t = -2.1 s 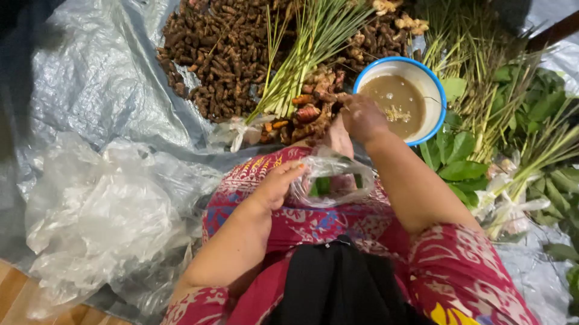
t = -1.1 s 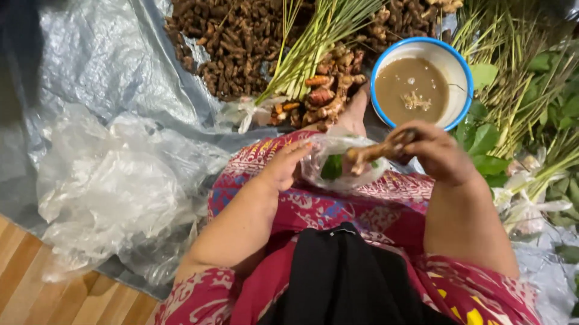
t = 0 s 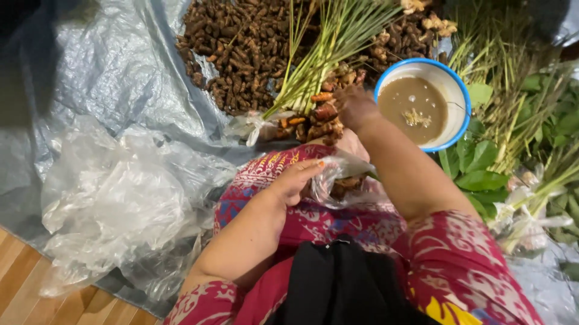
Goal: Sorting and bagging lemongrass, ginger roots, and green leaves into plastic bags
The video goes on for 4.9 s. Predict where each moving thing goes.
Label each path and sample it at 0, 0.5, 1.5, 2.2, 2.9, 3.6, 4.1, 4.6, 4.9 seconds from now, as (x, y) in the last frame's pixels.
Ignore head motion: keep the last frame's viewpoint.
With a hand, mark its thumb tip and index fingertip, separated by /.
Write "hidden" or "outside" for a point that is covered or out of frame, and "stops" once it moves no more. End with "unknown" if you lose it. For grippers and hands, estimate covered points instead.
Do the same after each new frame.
clear plastic bag of spices: (344, 182) (337, 181) (333, 178) (347, 181) (345, 180) (347, 181) (348, 181) (343, 185) (349, 187)
small orange turmeric root: (322, 97) (320, 94) (339, 178) (344, 179) hidden hidden hidden hidden hidden
left hand: (323, 165)/(328, 164) (321, 162)/(327, 162) (313, 159)/(317, 160) (323, 163)/(328, 162) (327, 170)/(332, 174) (330, 169)/(335, 170) (330, 173)/(335, 172) (330, 174)/(336, 177) (324, 172)/(330, 170)
right hand: (338, 108)/(336, 97) (319, 104)/(329, 86) (347, 182)/(347, 165) (361, 100)/(358, 99) (351, 85)/(365, 83) (345, 83)/(349, 84) (350, 87)/(355, 88) (333, 73)/(340, 69) (354, 69)/(359, 65)

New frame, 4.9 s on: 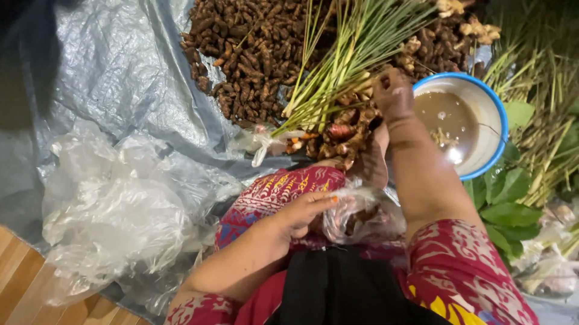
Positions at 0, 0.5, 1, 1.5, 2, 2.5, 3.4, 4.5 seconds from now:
clear plastic bag of spices: (360, 217) (365, 214) (358, 213) (358, 215) (360, 218) (351, 224) (344, 214) (376, 231)
pale yellow ginger piece: (371, 85) (413, 152) (373, 214) (359, 212) (364, 218) hidden hidden hidden
small bunch of lemongrass stalks: hidden hidden hidden hidden hidden hidden (346, 75) (476, 166)
left hand: (334, 199)/(340, 195) (333, 199)/(339, 196) (329, 195)/(335, 192) (336, 198)/(343, 193) (342, 207)/(348, 205) (346, 214)/(350, 210) (338, 203)/(344, 201) (379, 220)/(383, 209)
right hand: (374, 80)/(380, 77) (438, 153)/(445, 147) (400, 210)/(398, 203) (384, 218)/(388, 210) (346, 113)/(353, 105) (357, 93)/(368, 88) (340, 86)/(352, 83) (398, 210)/(393, 203)

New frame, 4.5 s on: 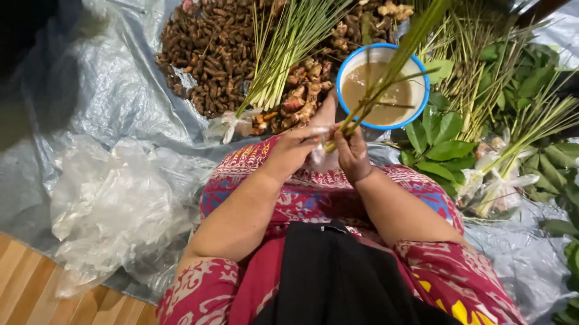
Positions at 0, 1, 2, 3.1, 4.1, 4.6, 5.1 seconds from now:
clear plastic bag of spices: (324, 153) (322, 148) (321, 167) (339, 178) (346, 188) (340, 190) (330, 193)
small bunch of lemongrass stalks: (385, 81) (284, 94) (270, 93) (266, 137) (277, 149) (272, 152) (265, 148)
left hand: (321, 140)/(323, 131) (298, 137)/(294, 119) (322, 133)/(323, 142) (347, 174)/(351, 149) (342, 178)/(361, 163) (343, 176)/(349, 168) (333, 167)/(336, 163)
right hand: (339, 134)/(334, 130) (335, 133)/(338, 133) (328, 161)/(327, 151) (345, 164)/(346, 155) (354, 176)/(362, 153) (354, 171)/(354, 167) (339, 188)/(339, 185)

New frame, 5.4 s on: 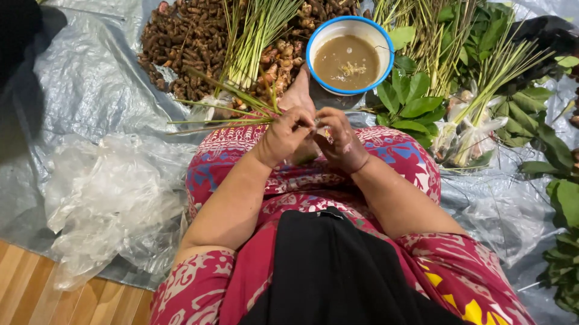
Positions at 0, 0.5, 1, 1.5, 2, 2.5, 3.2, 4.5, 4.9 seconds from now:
clear plastic bag of spices: (308, 147) (322, 151) (328, 148) (324, 138) (321, 141) (315, 132) (296, 116) (387, 11) (383, 11)
small bunch of lemongrass stalks: (242, 110) (253, 102) (254, 120) (277, 106) (264, 111) (302, 85) (332, 61) outside outside
tied plastic bag of spices with lemongrass: (213, 108) (213, 108) (213, 108) (213, 108) (213, 108) (213, 108) (213, 108) (226, 102) (218, 96)
left hand: (310, 129)/(315, 126) (322, 136)/(325, 135) (325, 142)/(324, 144) (320, 140)/(313, 137) (322, 130)/(315, 146) (318, 150)/(316, 157) (337, 114)/(335, 115) (220, 105)/(214, 93) (209, 97)/(204, 105)
right hand: (312, 135)/(317, 126) (323, 130)/(321, 123) (326, 130)/(320, 132) (329, 118)/(328, 120) (324, 119)/(324, 121) (338, 105)/(339, 103) (321, 126)/(326, 97) (396, 9)/outside (411, 2)/outside

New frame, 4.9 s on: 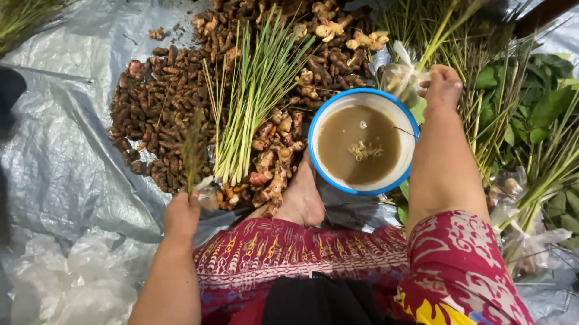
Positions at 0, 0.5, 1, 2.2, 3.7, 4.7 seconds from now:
tied plastic bag of spices with lemongrass: (206, 194) (238, 171) (387, 134) (437, 75) (438, 100) (438, 100)
clear plastic bag: hidden hidden hidden hidden (207, 223) (304, 201)
left hand: (196, 197)/(191, 204) (233, 180)/(231, 181) (375, 166)/(366, 125) (290, 170)/(292, 155) (188, 226)/(189, 226) (275, 236)/(269, 217)
right hand: (437, 71)/(436, 67) (352, 139)/(353, 111) (393, 130)/(402, 126) (430, 91)/(450, 76) (342, 219)/(339, 209) (323, 237)/(331, 231)

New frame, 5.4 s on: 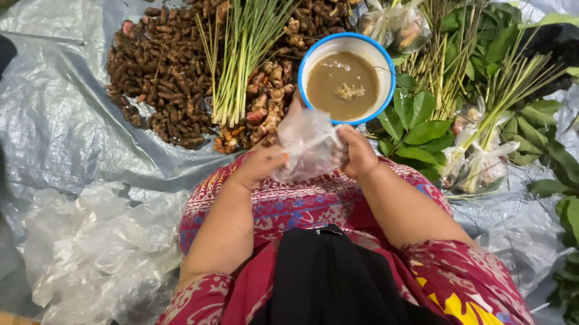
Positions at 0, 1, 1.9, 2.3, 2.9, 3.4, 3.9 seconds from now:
clear plastic bag: (309, 146) (302, 154) (299, 140) (275, 138) (276, 149) (274, 151) (267, 143)
sprig of green leaves: (414, 118) (423, 110) (393, 129) (312, 154) (285, 129) (318, 131) (294, 128)
left hand: (282, 160)/(284, 161) (265, 137)/(268, 140) (266, 138)/(269, 129) (263, 136)/(266, 127) (259, 129)/(275, 126) (272, 141)/(280, 139) (249, 130)/(255, 128)
right hand: (332, 126)/(339, 136) (409, 139)/(404, 131) (441, 110)/(439, 110) (320, 114)/(317, 110) (304, 116)/(304, 112) (295, 152)/(297, 150) (288, 149)/(278, 143)

